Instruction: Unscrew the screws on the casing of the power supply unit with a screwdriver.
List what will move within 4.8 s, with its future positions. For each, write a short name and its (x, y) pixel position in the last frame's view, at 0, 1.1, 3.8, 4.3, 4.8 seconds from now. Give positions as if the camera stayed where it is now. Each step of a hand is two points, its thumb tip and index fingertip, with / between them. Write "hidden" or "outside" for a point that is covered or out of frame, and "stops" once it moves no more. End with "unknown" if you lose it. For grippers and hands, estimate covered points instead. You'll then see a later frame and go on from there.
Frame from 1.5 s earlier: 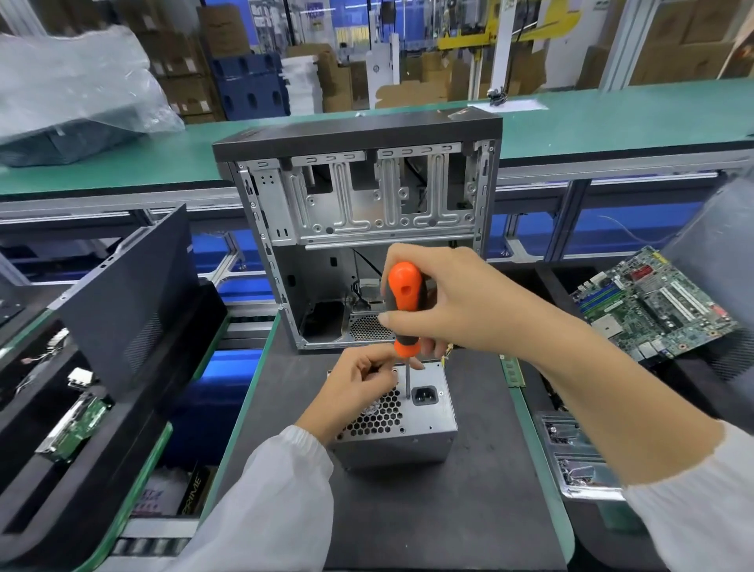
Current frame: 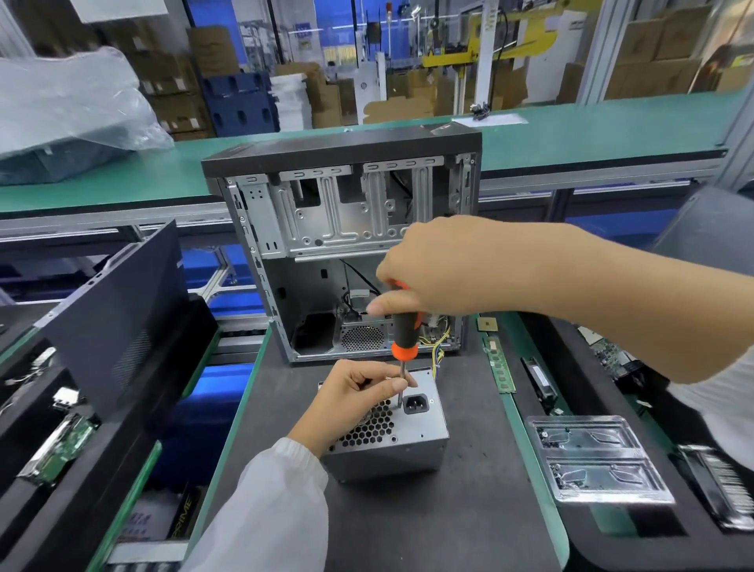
orange and black screwdriver: (405, 340) (404, 346) hidden (374, 338) (398, 344)
right hand: (361, 308)/(411, 286) (351, 329)/(420, 294) unknown

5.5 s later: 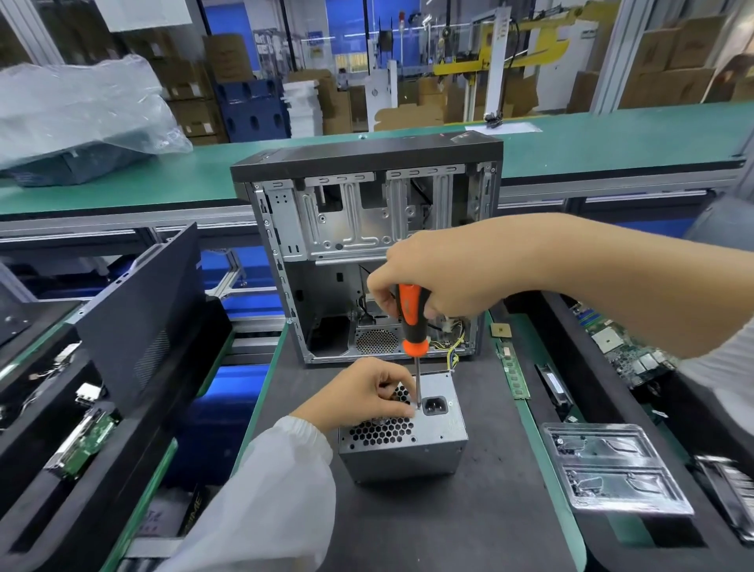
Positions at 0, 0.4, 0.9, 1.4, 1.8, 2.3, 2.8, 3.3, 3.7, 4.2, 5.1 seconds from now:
orange and black screwdriver: (415, 335) (418, 333) (447, 319) (457, 337) (460, 335) (463, 335) (464, 334) (456, 341) (465, 342) (466, 338) (457, 345)
left hand: (419, 409)/(419, 398) (425, 412)/(416, 407) (407, 352)/(401, 366) (421, 356)/(434, 375) (441, 366)/(450, 382) (451, 379)/(458, 375) (449, 378)/(454, 375) (450, 380)/(456, 378) (455, 376)/(465, 373) (468, 372)/(474, 379) (463, 377)/(470, 389)
right hand: (403, 310)/(391, 311) (412, 305)/(391, 303) (444, 291)/(426, 285) (451, 311)/(435, 308) (454, 309)/(439, 306) (457, 309)/(442, 306) (459, 306)/(442, 299) (447, 319)/(440, 312) (427, 294)/(467, 288) (452, 339)/(428, 310) (458, 315)/(443, 324)

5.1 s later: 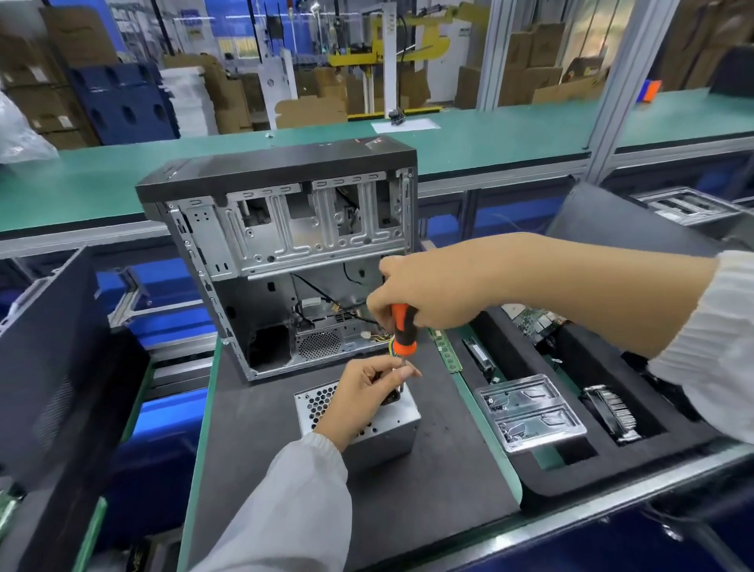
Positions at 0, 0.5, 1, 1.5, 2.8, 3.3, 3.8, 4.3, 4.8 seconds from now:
orange and black screwdriver: (404, 340) (401, 340) (402, 341) (409, 335) (410, 336) (409, 332) (409, 330) (413, 326) (417, 316)
left hand: (411, 366)/(419, 376) (416, 364)/(420, 376) (417, 356)/(426, 366) (418, 348)/(425, 362) (422, 352)/(425, 357) (423, 346)/(408, 362) (425, 347)/(403, 359) (398, 367)/(400, 356) (401, 388)/(400, 380)
right hand: (404, 315)/(391, 325) (404, 312)/(382, 310) (413, 308)/(384, 328) (420, 327)/(379, 313) (417, 316)/(389, 311) (415, 307)/(380, 306) (409, 339)/(379, 299) (418, 297)/(398, 308) (420, 293)/(402, 296)

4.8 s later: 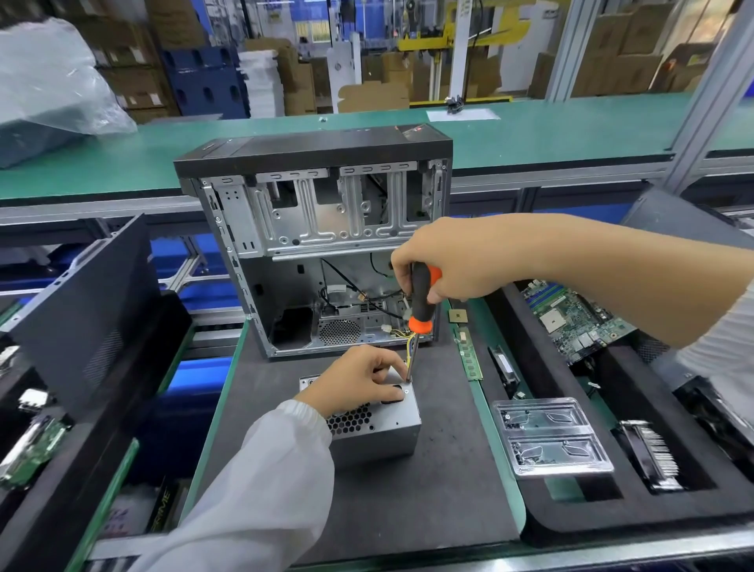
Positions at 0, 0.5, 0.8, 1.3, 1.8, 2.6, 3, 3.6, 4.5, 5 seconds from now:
orange and black screwdriver: (421, 320) (417, 329) (418, 329) (417, 330) (419, 328) (407, 340) (407, 339) (411, 341) (418, 335) (421, 337)
left hand: (404, 389)/(405, 381) (404, 392)/(406, 382) (404, 392)/(405, 384) (409, 382)/(410, 387) (409, 382)/(412, 384) (403, 375)/(414, 362) (427, 360)/(425, 366) (415, 351)/(425, 344) (430, 354)/(427, 356) (427, 355)/(432, 350)
right hand: (427, 295)/(408, 296) (422, 301)/(400, 302) (421, 299)/(401, 301) (410, 298)/(402, 294) (408, 296)/(403, 293) (405, 325)/(391, 322) (400, 349)/(383, 325) (415, 321)/(371, 318) (409, 319)/(441, 313) (403, 328)/(446, 322)

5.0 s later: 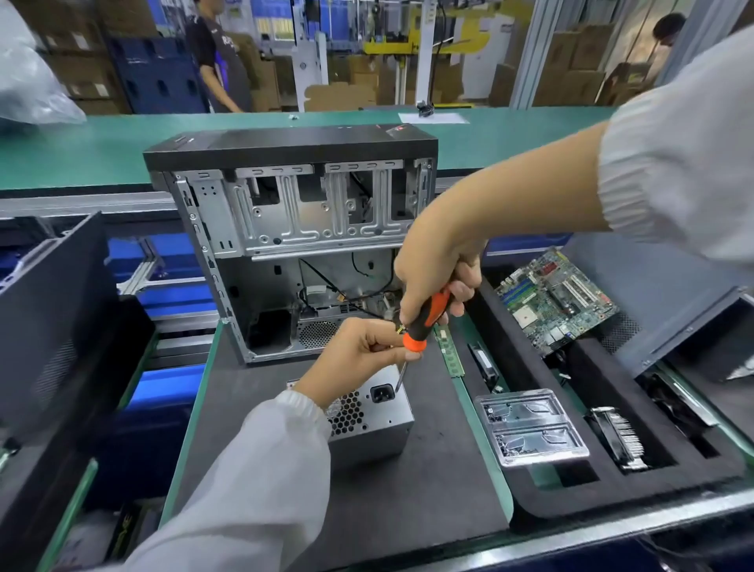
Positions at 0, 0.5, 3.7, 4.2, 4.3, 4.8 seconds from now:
orange and black screwdriver: (417, 335) (409, 338) hidden hidden hidden (432, 329)
left hand: (423, 352)/(426, 347) (412, 352)/(420, 352) (383, 363)/(387, 360) stops
right hand: (400, 325)/(443, 318) (396, 338)/(443, 302) unknown

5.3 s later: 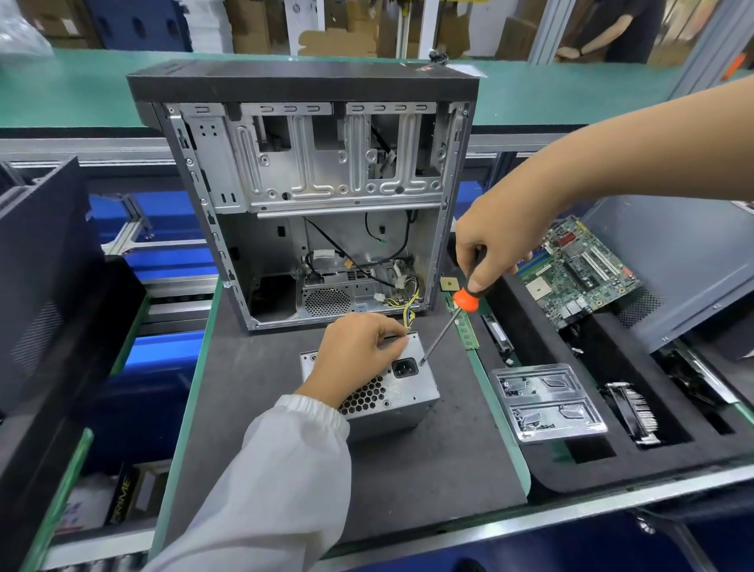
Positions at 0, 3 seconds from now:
left hand: (404, 334)/(408, 332) (421, 397)/(407, 369)

